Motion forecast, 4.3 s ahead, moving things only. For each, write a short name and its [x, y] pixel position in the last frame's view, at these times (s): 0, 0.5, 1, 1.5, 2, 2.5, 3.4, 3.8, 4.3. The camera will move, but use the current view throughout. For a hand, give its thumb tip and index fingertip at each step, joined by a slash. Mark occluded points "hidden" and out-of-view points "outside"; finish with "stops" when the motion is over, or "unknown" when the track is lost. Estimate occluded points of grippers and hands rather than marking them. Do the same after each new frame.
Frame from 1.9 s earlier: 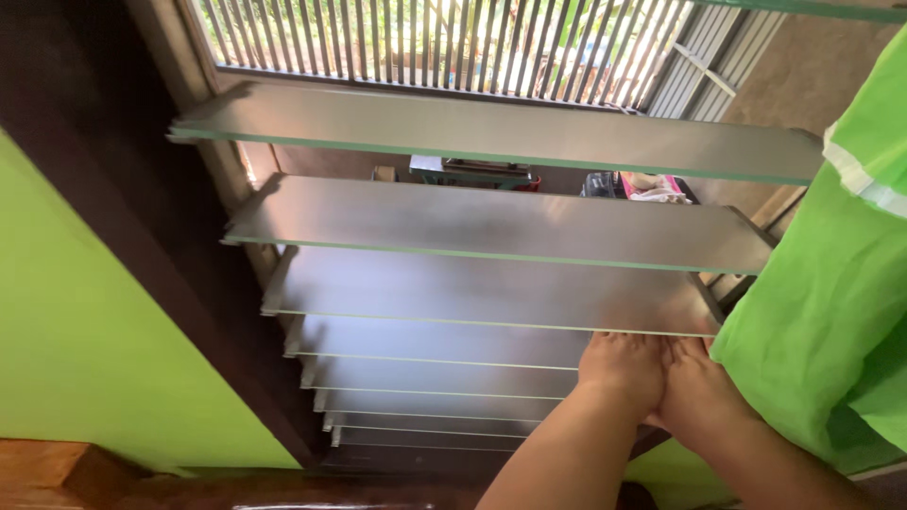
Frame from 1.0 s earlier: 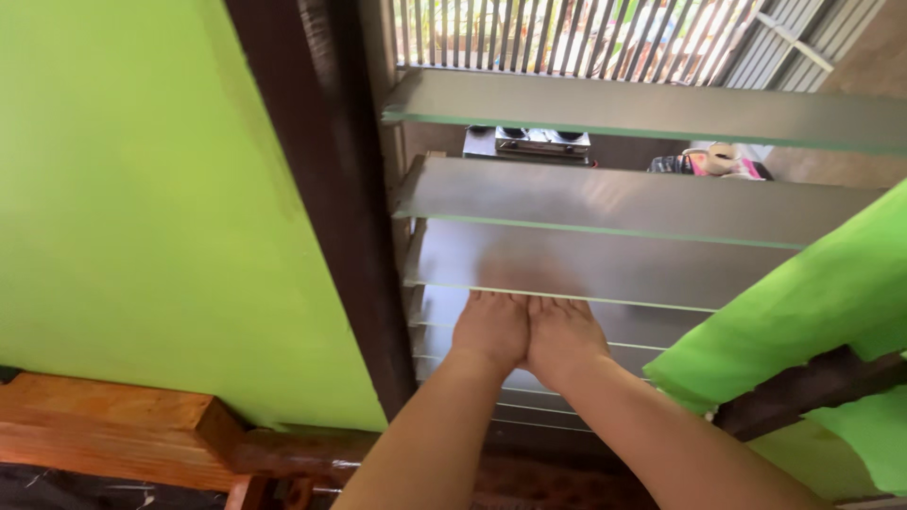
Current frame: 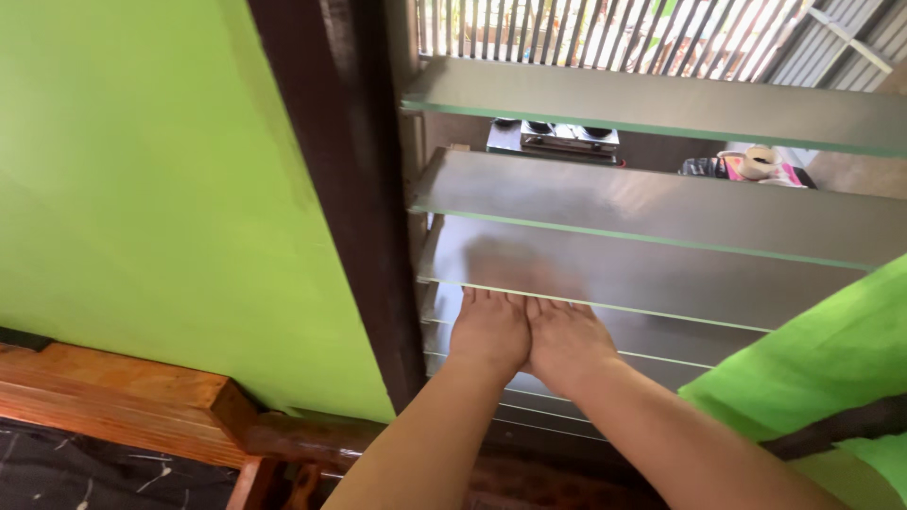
grey cleaning cloth: hidden hidden hidden hidden [820, 362] [758, 409] [683, 343] [559, 323] [473, 320]
left hand: [518, 315]/[507, 283] [640, 332]/[638, 317] [787, 345]/[777, 323] [846, 362]/[843, 341] [852, 437]/[844, 395] [709, 393]/[757, 381] [634, 325]/[667, 307] [517, 321]/[544, 292] [442, 326]/[464, 291]
right hand: [516, 358]/[531, 287] [630, 382]/[654, 308] [771, 399]/[797, 325] [833, 393]/[853, 343] [851, 432]/[851, 398] [812, 390]/[814, 382] [736, 396]/[718, 361] [617, 399]/[592, 349] [535, 383]/[497, 342]

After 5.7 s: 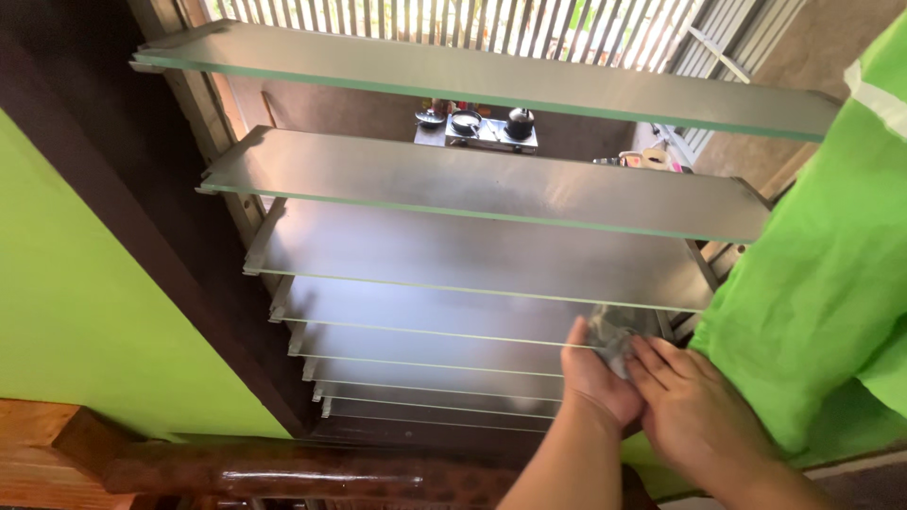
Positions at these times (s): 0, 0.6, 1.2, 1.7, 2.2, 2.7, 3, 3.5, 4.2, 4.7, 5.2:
grey cleaning cloth: [619, 333] [580, 405] [583, 349] [670, 277] [636, 271] [472, 259] [381, 250] [294, 253] [312, 246] [479, 250] [632, 273]
left hand: [583, 319]/[627, 309] [541, 392]/[578, 374] [533, 320]/[571, 292] [633, 273]/[679, 256] [594, 262]/[635, 247] [436, 255]/[466, 234] [347, 252]/[378, 228] [238, 259]/[272, 216] [152, 248]/[243, 221] [317, 259]/[425, 215] [479, 257]/[594, 208]
right hand: [649, 404]/[628, 352] [593, 463]/[599, 420] [667, 334]/[681, 309] [669, 380]/[668, 323] [632, 408]/[636, 321] [465, 404]/[466, 309] [378, 382]/[379, 302] [360, 287]/[334, 266] [369, 209]/[318, 197] [565, 235]/[528, 211] [701, 268]/[692, 236]

